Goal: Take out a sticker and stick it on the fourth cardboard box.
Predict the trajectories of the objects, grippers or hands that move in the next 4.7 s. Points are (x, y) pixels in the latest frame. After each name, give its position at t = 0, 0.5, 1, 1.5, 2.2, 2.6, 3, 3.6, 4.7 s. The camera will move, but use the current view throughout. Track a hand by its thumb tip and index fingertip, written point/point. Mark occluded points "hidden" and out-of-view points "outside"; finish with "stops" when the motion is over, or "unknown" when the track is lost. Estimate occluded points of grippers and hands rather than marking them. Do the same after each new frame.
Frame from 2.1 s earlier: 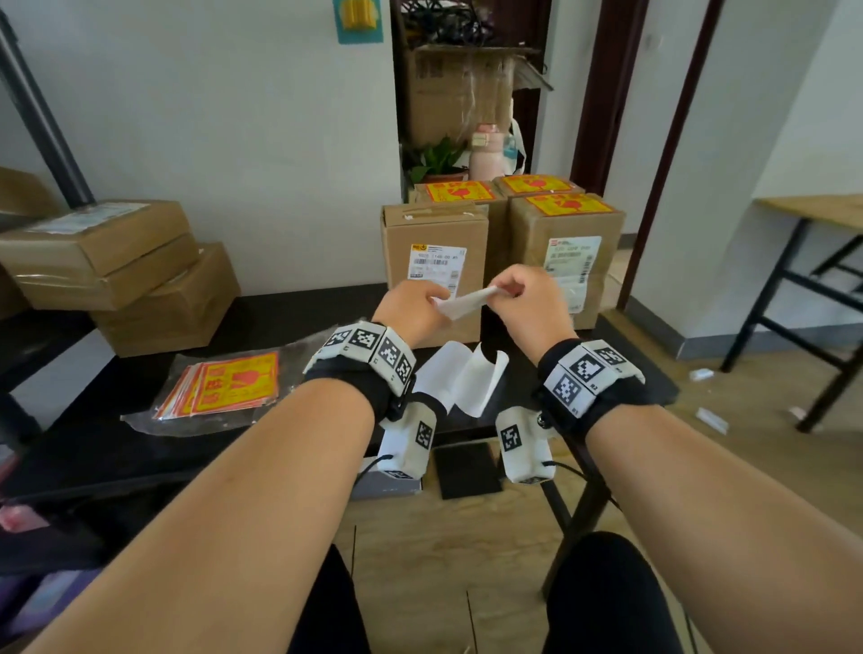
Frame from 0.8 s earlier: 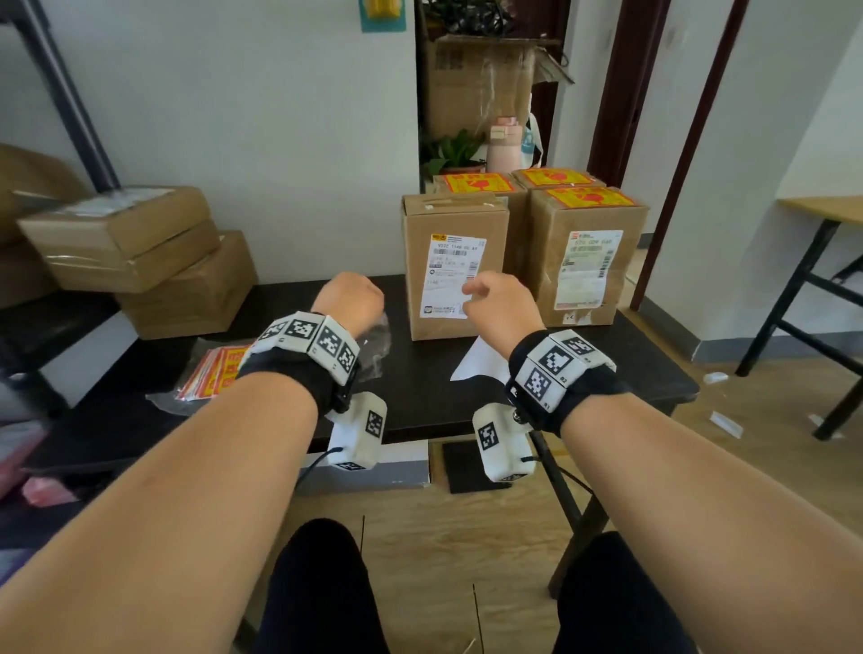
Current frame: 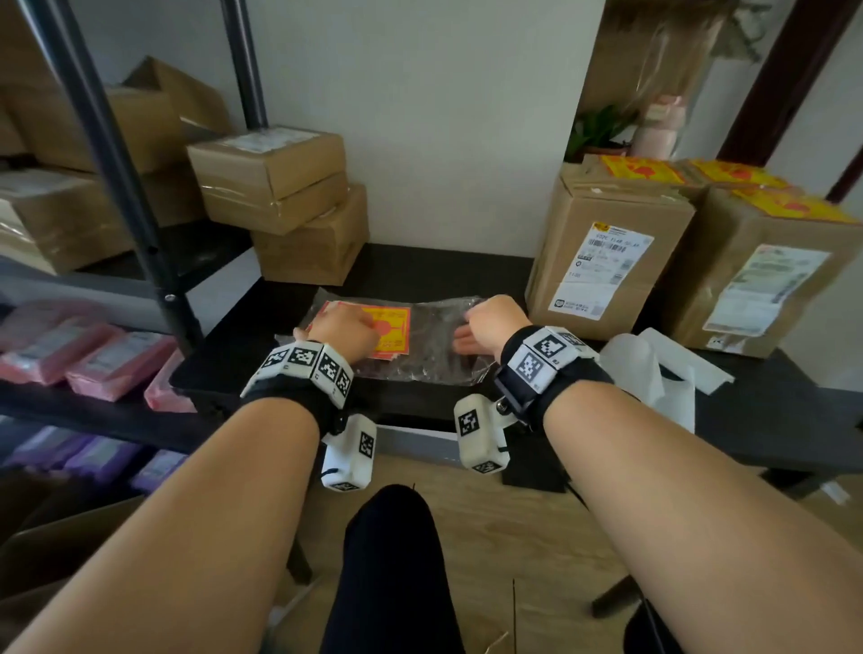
yellow and red fragile sticker: hidden hidden (395, 327) (442, 315) (561, 241) (582, 304) (603, 312) (600, 315) (587, 297)
clear plastic bag of stickers: (402, 337) (386, 335) (378, 336) (395, 336) (433, 339) stops
left hand: (377, 328)/(375, 322) (370, 332)/(373, 314) (372, 340)/(379, 317) (384, 343)/(373, 319) (528, 274)/(526, 275) (547, 295)/(550, 294) (557, 287)/(559, 283) (559, 295)/(556, 303) (545, 282)/(552, 279)
right hand: (465, 322)/(463, 322) (421, 322)/(419, 321) (418, 328)/(415, 338) (482, 288)/(473, 297) (609, 268)/(603, 250) (625, 278)/(637, 252) (651, 289)/(636, 279) (637, 284)/(630, 275) (607, 298)/(595, 307)

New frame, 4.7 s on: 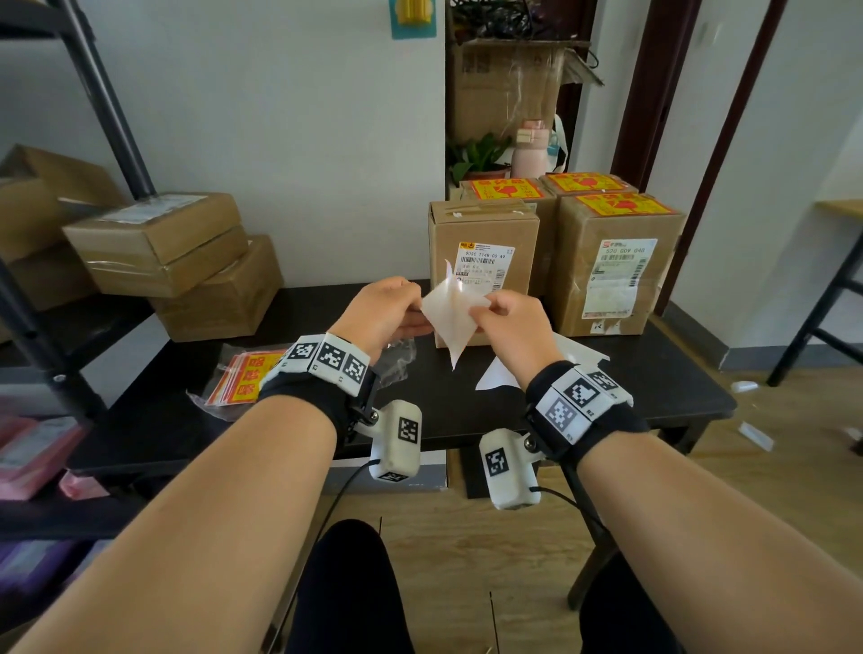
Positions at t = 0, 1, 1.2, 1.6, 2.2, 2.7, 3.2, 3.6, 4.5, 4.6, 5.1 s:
yellow and red fragile sticker: (458, 310) (510, 272) (502, 274) (467, 299) (462, 314) (484, 215) (474, 170) (484, 182) (484, 195) (484, 195) (484, 209)
white sticker backing paper: (438, 307) (455, 369) stops
left hand: (420, 303)/(424, 299) (417, 345)/(406, 352) (423, 317)/(430, 324) (453, 247)/(444, 290) (443, 290)/(434, 297) (457, 214)/(438, 210) (450, 175)/(453, 185) (465, 186)/(446, 169) (469, 202)/(431, 183) (468, 206)/(433, 184) (463, 206)/(483, 207)
right hand: (475, 308)/(470, 317) (544, 280)/(538, 268) (536, 281)/(523, 269) (491, 288)/(476, 285) (473, 269)/(465, 261) (527, 193)/(524, 187) (515, 175)/(540, 160) (509, 189)/(521, 176) (514, 201)/(524, 180) (514, 202)/(523, 182) (515, 201)/(493, 195)

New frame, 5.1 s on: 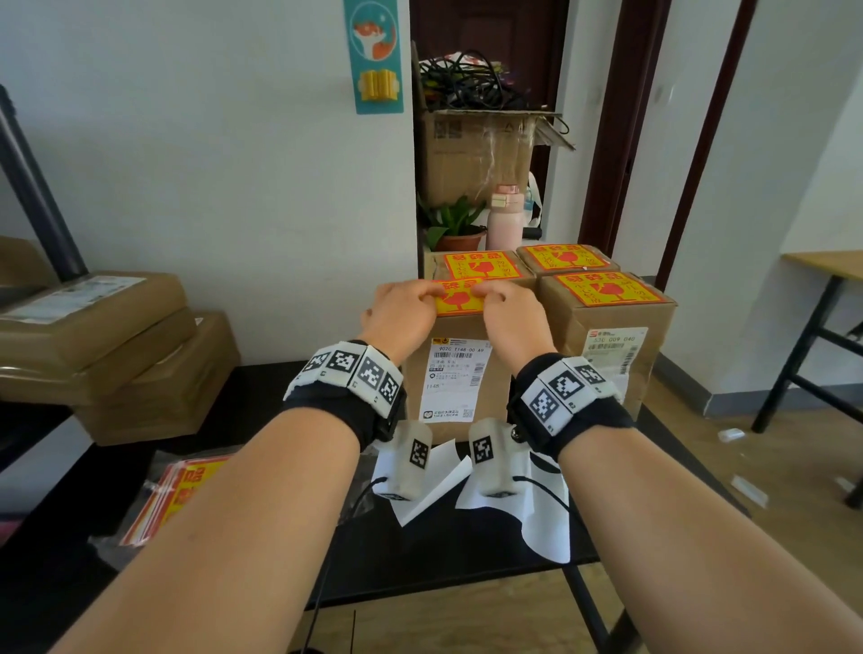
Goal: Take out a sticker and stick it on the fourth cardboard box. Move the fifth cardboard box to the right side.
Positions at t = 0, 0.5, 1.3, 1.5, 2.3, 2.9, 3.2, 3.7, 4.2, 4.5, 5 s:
tall cardboard box with yellow-marked shipping label: (457, 364) (457, 364) (457, 364) (459, 366) (370, 320) (376, 324) (362, 316) stops
cardboard box with torn label residue: (92, 336) (92, 336) (92, 336) (92, 336) (92, 336) (92, 336) (92, 336) (92, 336) (92, 336) (121, 332) (177, 275)
yellow and red fragile sticker: (458, 297) (457, 298) (465, 299) (457, 299) (367, 259) (378, 266) stops
left hand: (435, 296)/(458, 294) (436, 293)/(442, 293) (453, 296)/(445, 275) (449, 293)/(409, 285) (334, 262)/(337, 284) (348, 285)/(363, 263) (322, 274)/(312, 255) (89, 276)/(115, 258) outside (13, 312)/outside (116, 296)/(63, 282)
right hand: (492, 290)/(469, 282) (484, 288)/(462, 288) (488, 289)/(480, 277) (492, 291)/(520, 299) (388, 260)/(405, 284) (402, 291)/(414, 266) (403, 287)/(406, 265) (266, 287)/(269, 274) (105, 319)/(127, 312) (96, 314)/(107, 336) (190, 293)/(215, 294)

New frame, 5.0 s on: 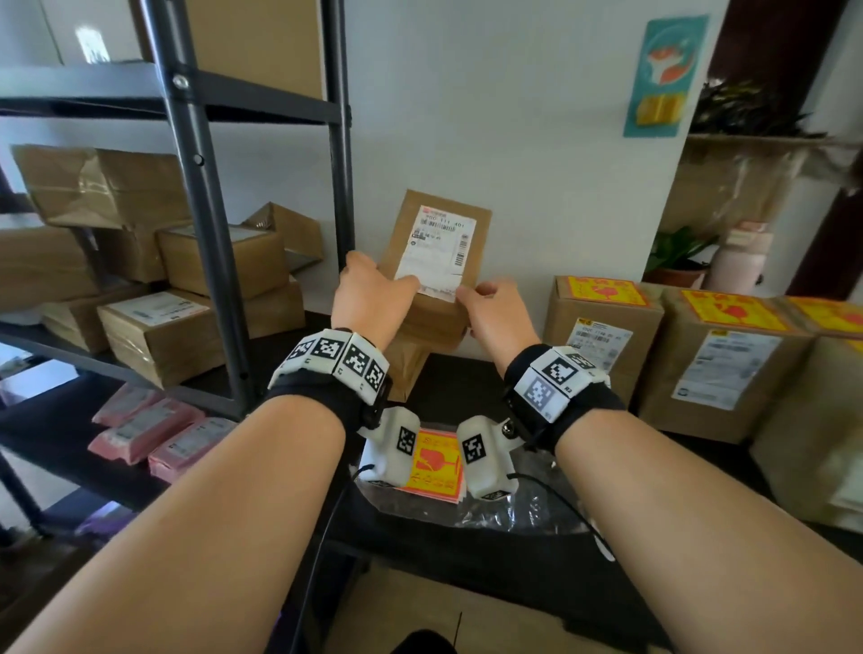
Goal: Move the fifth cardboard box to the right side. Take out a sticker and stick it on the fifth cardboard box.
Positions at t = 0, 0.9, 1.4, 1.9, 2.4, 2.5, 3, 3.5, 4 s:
cardboard box with torn label residue: (434, 267) (640, 356) (642, 404) (663, 421) (680, 418) (674, 414) (661, 404) (676, 403) (676, 403)
left hand: (410, 278)/(372, 260) (636, 380)/(611, 344) (648, 424)/(623, 387) (650, 437)/(641, 414) (656, 428)/(641, 402) (648, 426)/(638, 399) (630, 421)/(617, 392) (545, 385)/(539, 401) (430, 435)/(425, 447)
right hand: (459, 286)/(470, 290) (697, 415)/(710, 397) (698, 453)/(703, 436) (728, 463)/(734, 445) (739, 460)/(747, 444) (729, 454)/(738, 438) (709, 439)/(729, 421) (635, 407)/(631, 411) (529, 463)/(518, 473)

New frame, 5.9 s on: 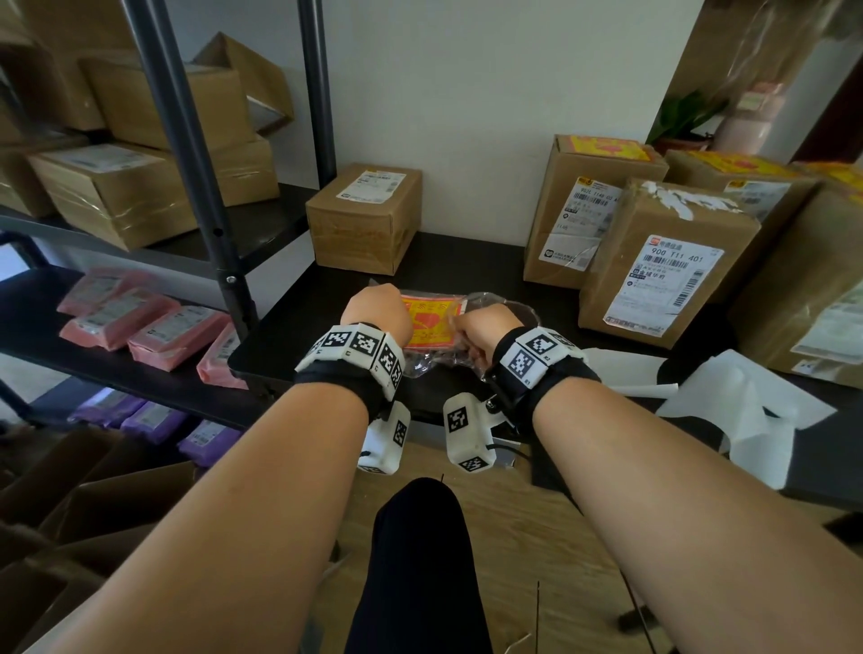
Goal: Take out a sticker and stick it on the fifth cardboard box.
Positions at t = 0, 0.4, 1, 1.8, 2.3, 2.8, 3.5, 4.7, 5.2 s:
yellow and red fragile sticker: hidden hidden (442, 322) (526, 292) (597, 242) (577, 250) (551, 254) (547, 252) (544, 228)
spare yellow and red fragile stickers: hidden hidden hidden hidden (582, 241) (581, 230) (558, 242) (463, 265) (481, 312)
clear plastic bag of stickers: (434, 330) (436, 331) (432, 340) (489, 327) (597, 344) stops
right hand: (455, 322)/(462, 324) (455, 321)/(462, 331) (469, 321)/(466, 338) (560, 267)/(551, 278) (655, 237)/(636, 238) (630, 250)/(608, 258) (590, 259)/(581, 250) (597, 253)/(593, 248) (570, 257)/(563, 255)

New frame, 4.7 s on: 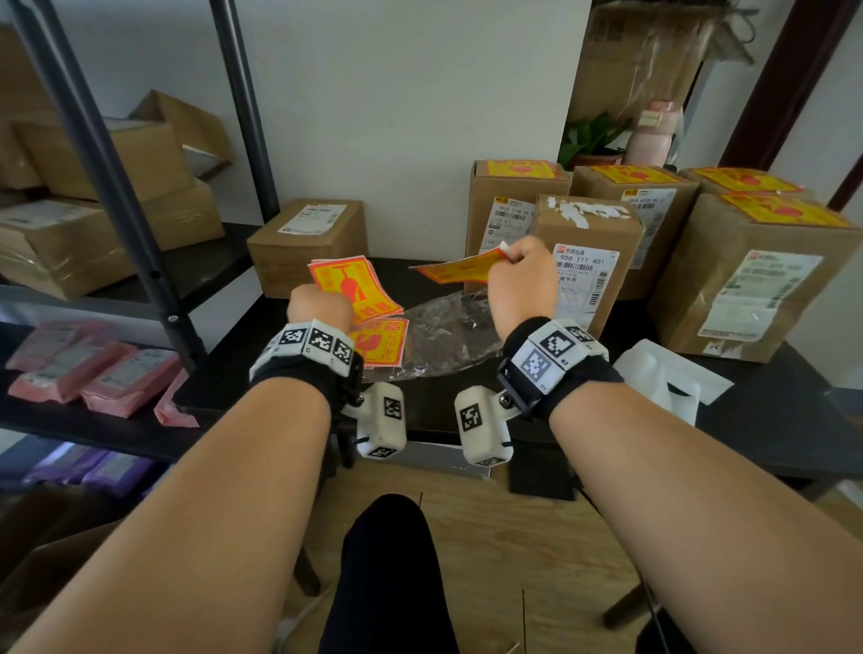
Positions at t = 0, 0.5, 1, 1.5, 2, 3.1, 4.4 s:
yellow and red fragile sticker: (462, 267) (461, 245) (496, 238) (542, 232) (547, 207) (560, 213) (676, 221)
spare yellow and red fragile stickers: (355, 286) (376, 326) stops
left hand: (343, 303)/(341, 300) (367, 288)/(338, 268) (453, 255)/(456, 248) (505, 230)/(476, 223) (541, 244)/(534, 232) (562, 253)/(553, 233) (497, 280)/(503, 278)
right hand: (507, 264)/(499, 260) (487, 269)/(480, 268) (523, 247)/(528, 244) (594, 256)/(593, 244) (587, 259)/(577, 244) (576, 252)/(572, 243) (733, 234)/(725, 227)

